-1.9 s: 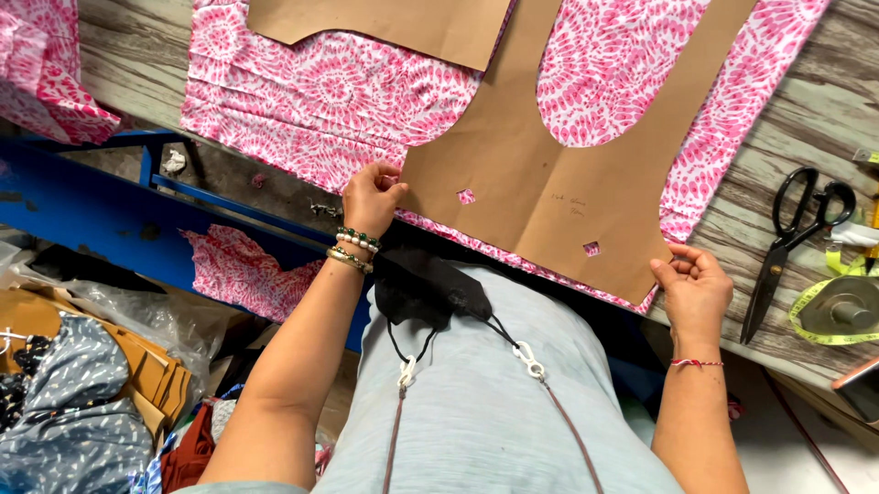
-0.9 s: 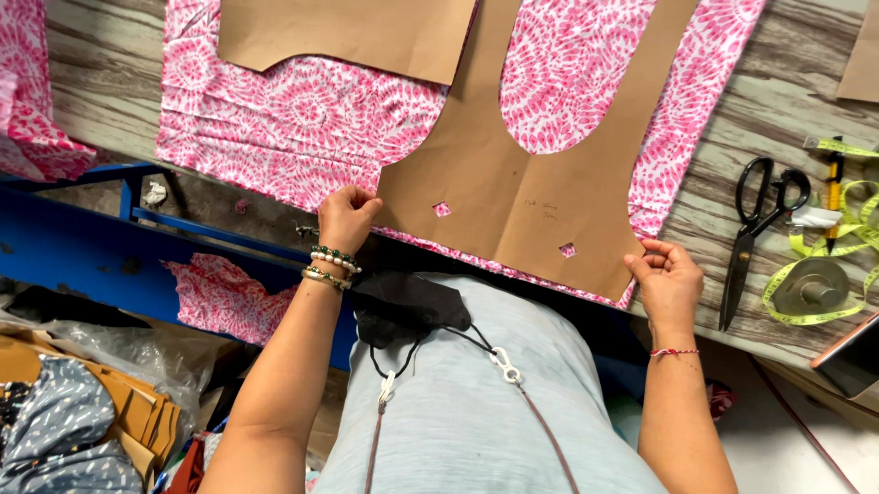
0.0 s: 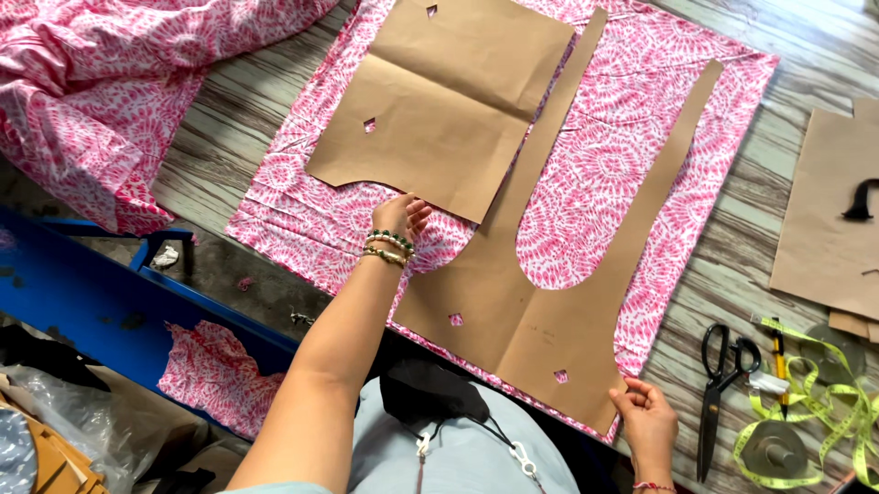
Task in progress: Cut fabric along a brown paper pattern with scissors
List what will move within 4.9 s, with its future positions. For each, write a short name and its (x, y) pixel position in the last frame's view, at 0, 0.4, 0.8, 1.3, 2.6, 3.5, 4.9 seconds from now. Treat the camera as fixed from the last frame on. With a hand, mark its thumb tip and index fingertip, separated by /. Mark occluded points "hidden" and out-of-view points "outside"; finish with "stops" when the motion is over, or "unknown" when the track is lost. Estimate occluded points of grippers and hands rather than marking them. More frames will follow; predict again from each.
brown paper pattern with two long straps: (533, 305) (535, 299) (533, 298) (534, 298) (535, 306) (551, 308) (533, 302)
wide brown paper pattern with diamond cutouts: (439, 99) (441, 89) (440, 76) (440, 67) (491, 182) stops
left hand: (413, 196)/(414, 198) (416, 181)/(411, 183) (418, 170)/(408, 164) (421, 163)/(411, 157) (489, 371)/(513, 345) (497, 370)/(514, 352) (409, 296)/(400, 282)

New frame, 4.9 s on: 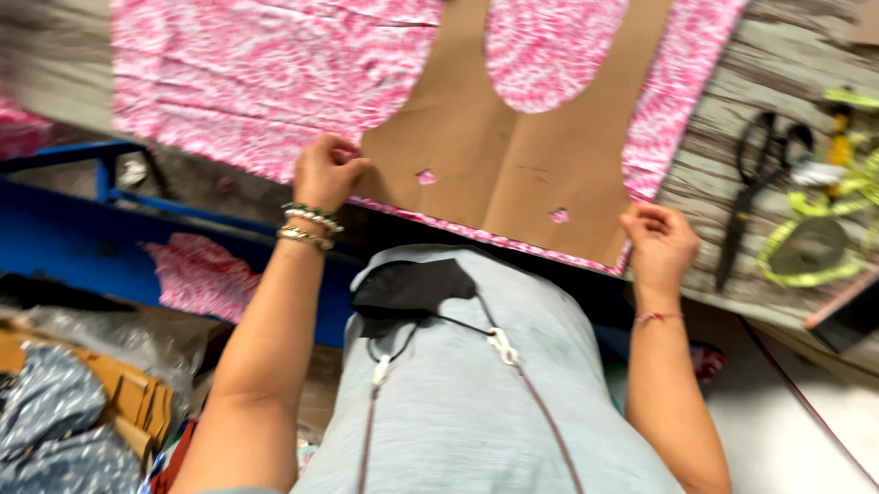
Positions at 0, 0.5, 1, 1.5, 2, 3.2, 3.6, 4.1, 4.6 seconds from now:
brown paper pattern with two long straps: (514, 140) (508, 137) (510, 134) (509, 121) stops
round metal pattern weight: (808, 252) (808, 252) (808, 252) (808, 252) (802, 247) (513, 151) (522, 154) stops
black tailor's scissors: (749, 192) (749, 192) (749, 192) (749, 192) (749, 192) (749, 192) (749, 192) (744, 196) (851, 213)
left hand: (370, 164)/(355, 149) (363, 163)/(353, 157) (420, 163)/(429, 143) (493, 227)/(518, 198) (492, 231)/(511, 201) (489, 232)/(493, 185) (487, 233)/(493, 194) (491, 222)/(484, 197) (491, 207)/(489, 190)
right hand: (623, 216)/(642, 206) (624, 214)/(642, 204) (624, 216)/(640, 205) (753, 223)/(774, 221) (794, 244)/(817, 246) (511, 163)/(528, 142) (702, 176)/(733, 163) (721, 221)/(741, 212) (842, 211)/(825, 200)

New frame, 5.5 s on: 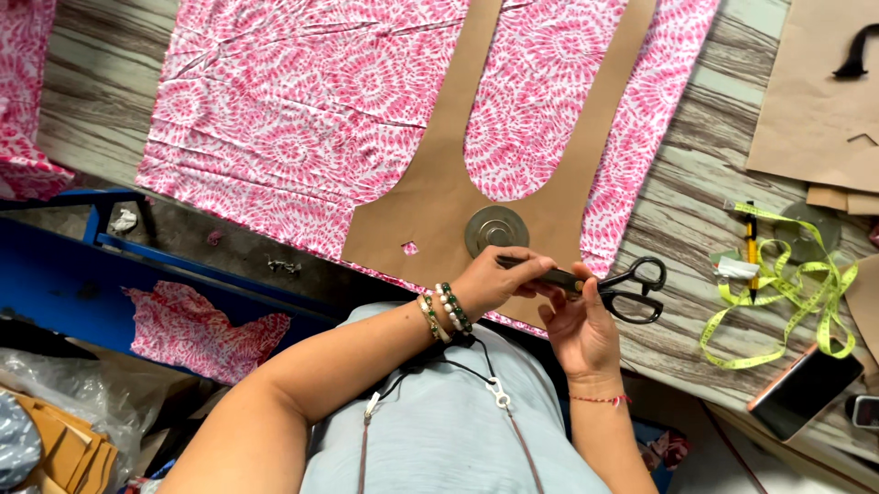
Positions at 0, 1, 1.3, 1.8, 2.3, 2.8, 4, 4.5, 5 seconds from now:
black tailor's scissors: (584, 285) (494, 237) (524, 262) (606, 317) (629, 361) (642, 402) (620, 402) (607, 387) (612, 380)
left hand: (552, 263)/(556, 266) (476, 219)/(466, 238) (505, 225)/(497, 252) (570, 260)/(559, 286) (543, 302)/(567, 295) (552, 319)/(591, 303) (559, 311)/(591, 304) (546, 316)/(585, 309) (546, 313)/(581, 302)
right hand: (592, 283)/(575, 267) (481, 312)/(498, 288) (477, 332)/(502, 313) (528, 401)/(509, 368) (556, 383)/(559, 383) (576, 438)/(576, 441) (563, 439)/(552, 437) (550, 417)/(545, 418) (556, 407)/(551, 412)

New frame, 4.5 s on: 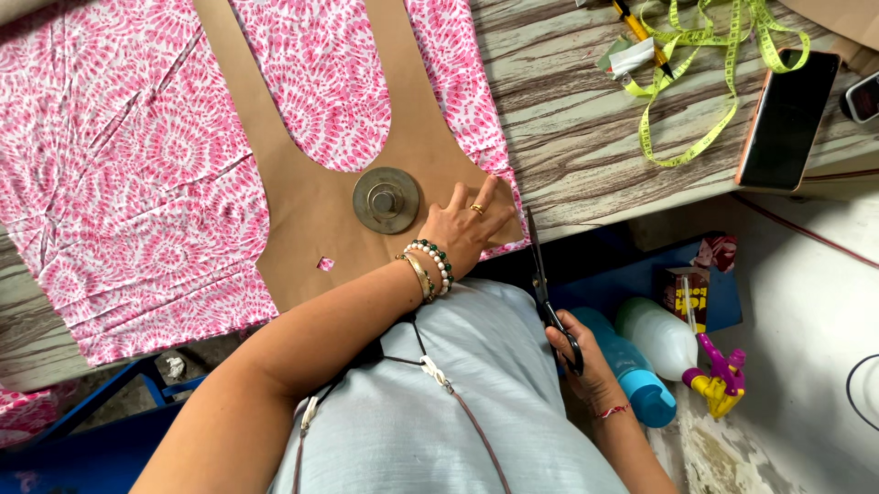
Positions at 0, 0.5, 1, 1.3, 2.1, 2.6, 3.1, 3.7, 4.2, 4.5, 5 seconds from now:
black tailor's scissors: (541, 285) (541, 277) (537, 268) (537, 261) (546, 255) (586, 221) (581, 201) (580, 193) (559, 197) (533, 200) (507, 195)
left hand: (479, 242)/(508, 211) (480, 238)/(504, 205) (478, 238)/(503, 204) (478, 238)/(502, 205) (480, 237)/(505, 207) (481, 232)/(496, 208) (479, 234)/(498, 209) (478, 234)/(497, 210) (472, 235)/(488, 214) (465, 235)/(482, 215) (420, 149)/(420, 105)
right hand: (546, 325)/(546, 327) (545, 314)/(546, 319) (537, 310)/(544, 316) (536, 296)/(541, 305) (553, 302)/(558, 309) (591, 274)/(616, 254) (597, 253)/(620, 226) (608, 242)/(630, 218) (576, 246)/(604, 225) (542, 251)/(575, 231) (502, 249)/(542, 238)

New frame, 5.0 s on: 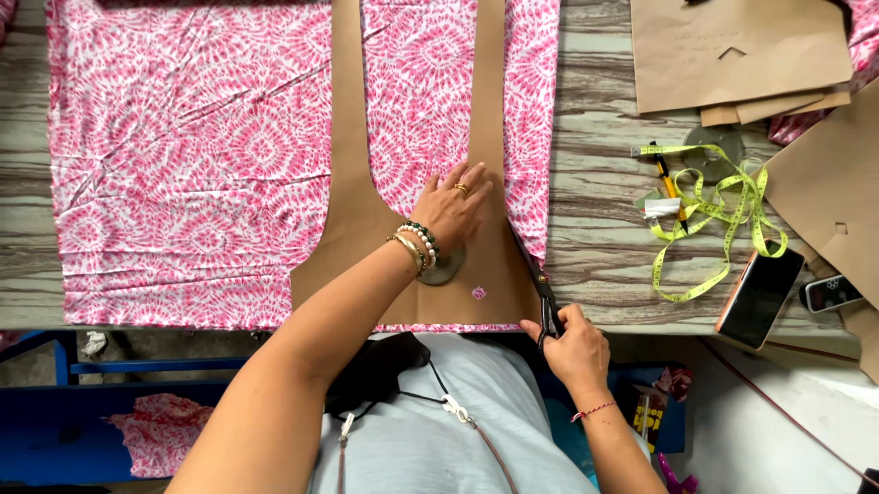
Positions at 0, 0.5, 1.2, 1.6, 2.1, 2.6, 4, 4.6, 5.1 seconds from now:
black tailor's scissors: (540, 281) (528, 267) (514, 239) (509, 239) (507, 221) (508, 199) (506, 148) (505, 105) (505, 86)
left hand: (478, 220)/(491, 185) (478, 220)/(488, 184) (477, 219)/(487, 183) (478, 197)/(489, 159) (478, 130)/(486, 72) (478, 126)/(486, 68) (480, 90)/(484, 12) (483, 61)/outside (482, 58)/outside
right hand: (525, 327)/(559, 327) (509, 309)/(541, 314) (488, 274)/(521, 285) (483, 264)/(515, 278) (479, 244)/(508, 260) (480, 218)/(510, 239) (478, 163)/(508, 183) (472, 129)/(505, 152) (473, 104)/(508, 130)

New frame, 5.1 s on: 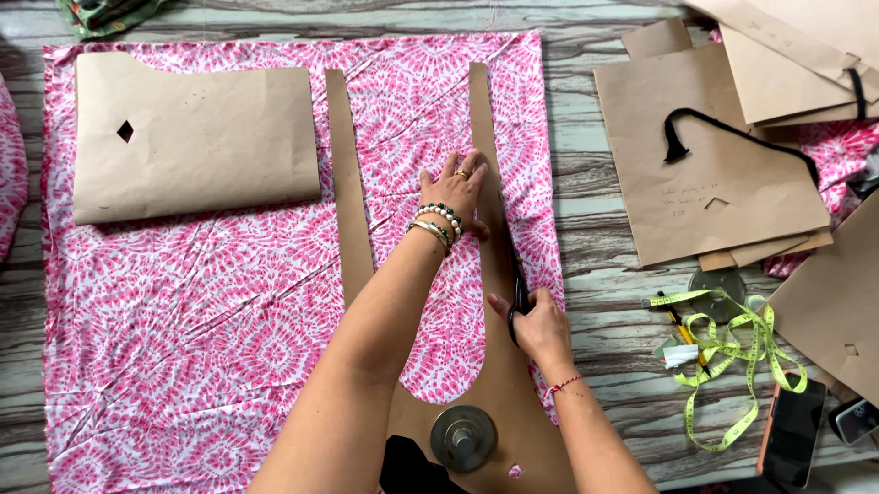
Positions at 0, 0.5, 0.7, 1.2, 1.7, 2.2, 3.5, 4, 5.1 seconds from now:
black tailor's scissors: (518, 272) (515, 253) (514, 239) (513, 222) (509, 206) (506, 188) (506, 161) (503, 149) (505, 136)
left hand: (488, 236)/(485, 167) (488, 235)/(485, 166) (489, 236)/(483, 164) (489, 233)/(484, 163) (484, 227)/(484, 163) (472, 203)/(485, 164) (474, 142)/(485, 128) (474, 141)/(484, 128) (483, 151)/(484, 131)
right hand: (491, 297)/(524, 308) (487, 277)/(522, 289) (486, 271)/(519, 282) (486, 251)/(520, 263) (476, 231)/(513, 246) (489, 220)/(505, 230) (481, 180)/(507, 199) (476, 160)/(500, 183) (481, 143)/(504, 163)

